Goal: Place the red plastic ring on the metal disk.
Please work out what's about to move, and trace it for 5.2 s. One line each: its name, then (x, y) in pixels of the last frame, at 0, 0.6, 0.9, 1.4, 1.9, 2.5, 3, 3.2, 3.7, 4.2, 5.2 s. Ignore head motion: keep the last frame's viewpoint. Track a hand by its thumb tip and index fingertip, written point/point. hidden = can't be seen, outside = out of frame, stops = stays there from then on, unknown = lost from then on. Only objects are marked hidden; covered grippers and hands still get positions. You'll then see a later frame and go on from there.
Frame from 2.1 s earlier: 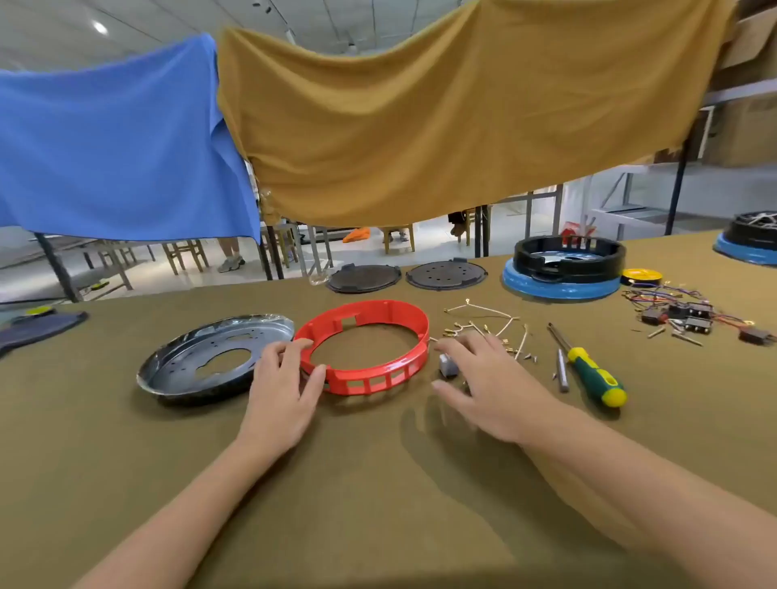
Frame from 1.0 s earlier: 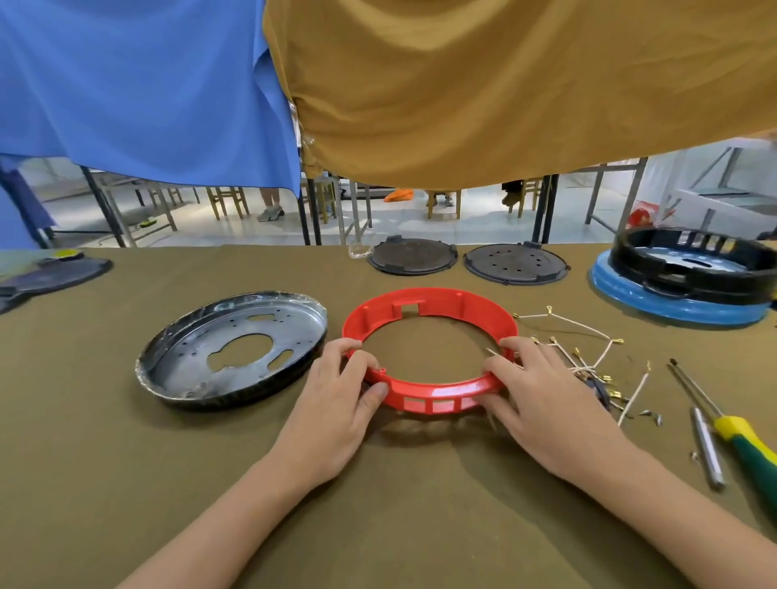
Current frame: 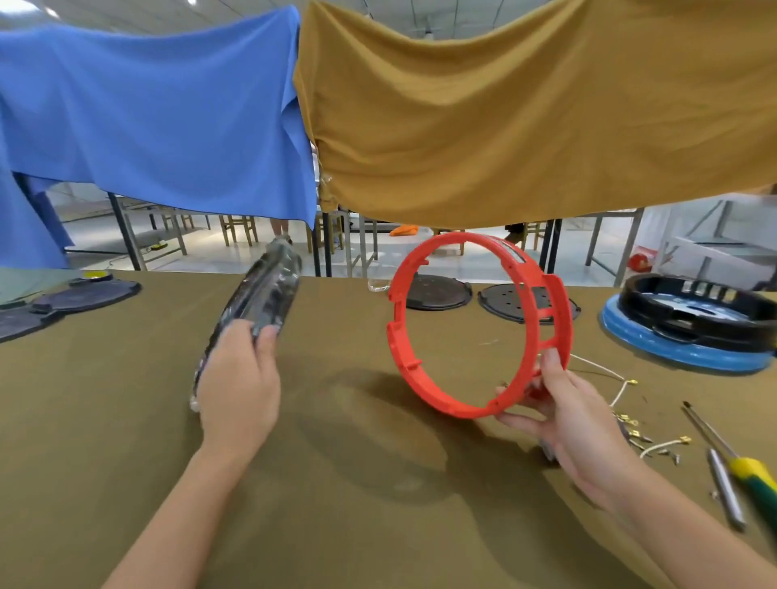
red plastic ring: (478, 325) (479, 327) (479, 327) (499, 311) (446, 355) (436, 368) (432, 364) (430, 364) (435, 364) (421, 373) (478, 292)
perforated metal disk with black rim: (246, 322) (330, 351) (347, 366) (299, 323) (341, 359) (414, 392) (421, 391) (422, 391) (416, 394) stops
left hand: (265, 324)/(262, 345) (235, 345)/(270, 344) (298, 353)/(307, 354) (259, 317)/(258, 308) (286, 346)/(296, 338) (335, 382)/(356, 398) (345, 380)/(363, 390) (345, 367)/(367, 387) (345, 352)/(376, 366) (344, 346)/(377, 357) (346, 372)/(368, 370)
right hand: (543, 351)/(515, 383) (552, 354)/(538, 386) (551, 353)/(536, 388) (545, 352)/(513, 378) (494, 427)/(493, 415) (486, 400)/(492, 404) (478, 413)/(477, 403) (469, 417)/(471, 403) (480, 418)/(472, 411) (504, 420)/(475, 423) (517, 345)/(501, 350)

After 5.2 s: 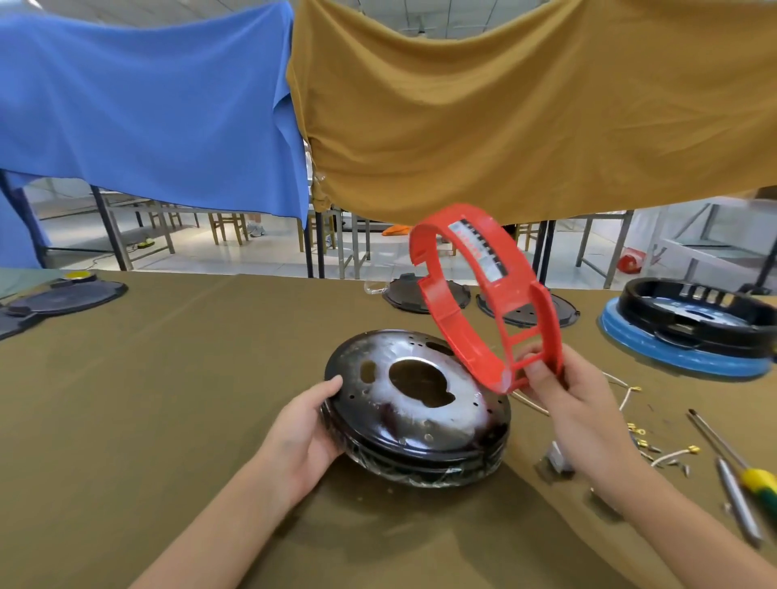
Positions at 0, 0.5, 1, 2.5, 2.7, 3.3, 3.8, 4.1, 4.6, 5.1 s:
red plastic ring: (486, 299) (442, 361) (415, 387) (430, 398) stops
left hand: (346, 381)/(369, 378) (331, 368)/(369, 370) (349, 365)/(373, 367) (339, 352)/(376, 371) (344, 352)/(377, 366) (340, 353)/(374, 374) (313, 360)/(364, 385) (311, 361)/(371, 392) (312, 362)/(371, 388) (324, 350)/(378, 385)
right hand: (526, 354)/(511, 359) (505, 382)/(480, 376) (476, 432)/(498, 458) (485, 391)/(502, 353) (483, 388)/(500, 350) (425, 464)/(422, 405) (425, 447)/(445, 442) (425, 451)/(441, 446) (434, 453)/(448, 446) (427, 459)/(442, 451)

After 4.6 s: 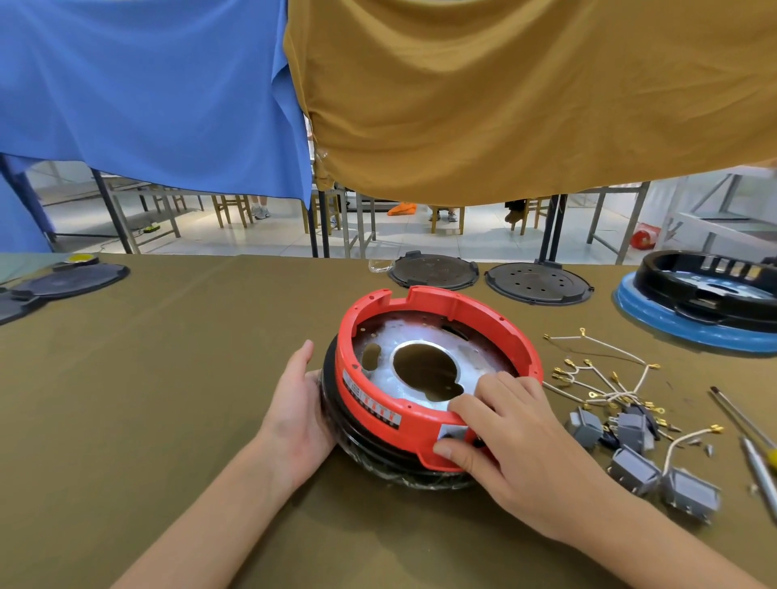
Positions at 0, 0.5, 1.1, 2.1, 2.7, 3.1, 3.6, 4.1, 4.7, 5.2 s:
red plastic ring: (438, 378) (432, 377) (427, 361) (457, 458) (446, 453) stops
perforated metal disk with black rim: (421, 392) (423, 392) (416, 391) (448, 408) (462, 397) (452, 412) (453, 412) (456, 409) (434, 401) (457, 402)
left hand: (313, 342)/(375, 368) (325, 329)/(382, 365) (346, 311)/(375, 343) (337, 340)/(354, 385) (348, 338)/(353, 348) (334, 358)/(338, 365) (344, 352)/(351, 358) (349, 372)/(350, 363) (330, 349)/(343, 346) (344, 359)/(354, 357)
right hand: (441, 435)/(456, 427) (434, 441)/(450, 432) (452, 405)/(433, 343) (525, 385)/(518, 381) (552, 342)/(538, 341) (539, 363)/(525, 356) (544, 360)/(526, 346) (548, 368)/(532, 342) (546, 363)/(529, 339) (560, 351)/(542, 333)

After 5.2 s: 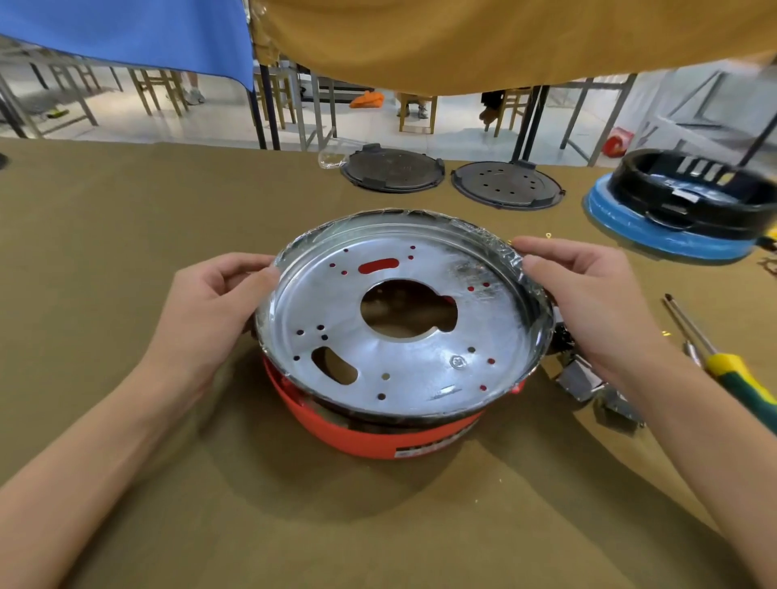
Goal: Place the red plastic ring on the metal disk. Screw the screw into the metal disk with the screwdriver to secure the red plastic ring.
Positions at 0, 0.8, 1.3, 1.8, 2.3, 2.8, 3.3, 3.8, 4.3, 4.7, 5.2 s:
small screw: hidden hidden hidden hidden hidden hidden hidden hidden hidden (546, 305) (527, 323)
left hand: (275, 268)/(288, 266) (259, 284)/(263, 277) (261, 284)/(265, 279) (260, 284)/(264, 278) (260, 284)/(264, 278) (261, 284)/(265, 278) (233, 249)/(248, 270) (232, 254)/(258, 278) (191, 266)/(214, 278) (540, 338)/(548, 296) (519, 323)/(526, 324)
right hand: (524, 258)/(508, 237) (512, 280)/(501, 243) (512, 279)/(499, 242) (509, 279)/(500, 240) (509, 280)/(497, 241) (508, 280)/(498, 241) (511, 259)/(507, 229) (650, 344)/(656, 343) (651, 328)/(657, 333) (557, 317)/(534, 302) (582, 303)/(571, 327)

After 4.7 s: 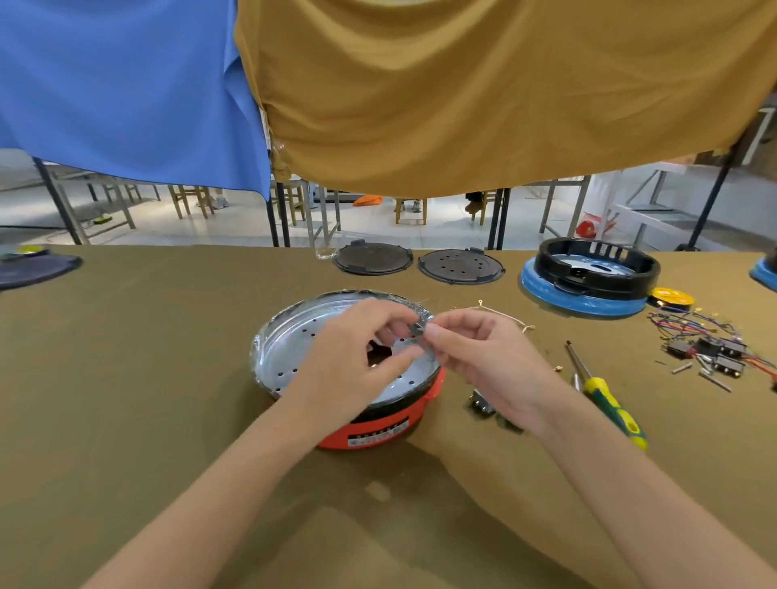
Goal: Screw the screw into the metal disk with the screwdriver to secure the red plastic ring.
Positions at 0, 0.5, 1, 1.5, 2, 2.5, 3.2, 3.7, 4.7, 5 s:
green and yellow screwdriver: (607, 401) (607, 401) (596, 376) (476, 278) (457, 261) (455, 268) (450, 270) (438, 262) (414, 279) (410, 284)
small screw: (420, 330) (417, 344) (417, 353) (365, 318) (355, 288) (357, 283) (367, 323) (402, 372) (407, 398) (402, 408)
left hand: (418, 349)/(419, 325) (411, 344)/(416, 344) (411, 354)/(418, 354) (364, 316)/(367, 316) (350, 287)/(357, 293) (352, 287)/(360, 296) (363, 326)/(367, 334) (399, 372)/(395, 372) (399, 390)/(398, 389) (394, 394)/(402, 385)
right hand: (423, 335)/(419, 331) (459, 335)/(455, 351) (601, 396)/(608, 385) (487, 273)/(490, 264) (473, 242)/(481, 248) (472, 243)/(477, 249) (455, 241)/(467, 235) (429, 216)/(430, 192) (402, 239)/(391, 205) (397, 243)/(387, 210)

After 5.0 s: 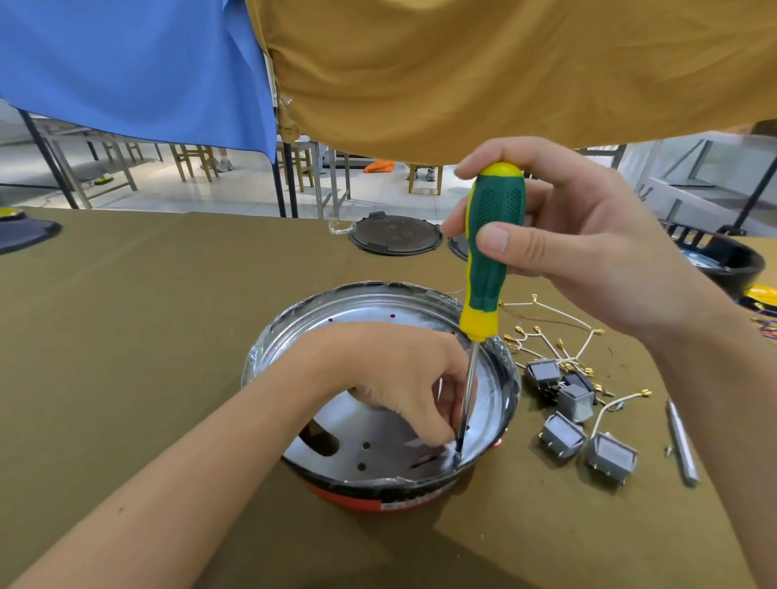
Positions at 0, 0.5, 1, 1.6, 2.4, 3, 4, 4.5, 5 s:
perforated metal disk with black rim: (381, 386) (387, 386) (380, 382) (375, 378) (374, 375) (401, 385) (395, 375) stops
green and yellow screwdriver: (486, 291) (483, 295) (485, 282) (522, 261) (518, 268) (530, 270) (526, 267) (528, 267) (540, 263)
small screw: (456, 459) (458, 460) (446, 430) (463, 438) (455, 417) (455, 420) (451, 407) (472, 427) (471, 440)
left hand: (445, 439)/(454, 424) (452, 476)/(484, 411) (451, 444)/(461, 426) (455, 430)/(463, 430) (441, 414)/(453, 410) (443, 414)/(451, 412) (442, 403)/(448, 400) (458, 418)/(469, 417) (463, 431)/(475, 434)
right hand: (482, 230)/(464, 174) (478, 235)/(456, 178) (490, 226)/(472, 172) (529, 191)/(518, 143) (527, 198)/(511, 156) (533, 207)/(511, 160) (534, 201)/(517, 158) (534, 204)/(515, 160) (539, 198)/(526, 152)

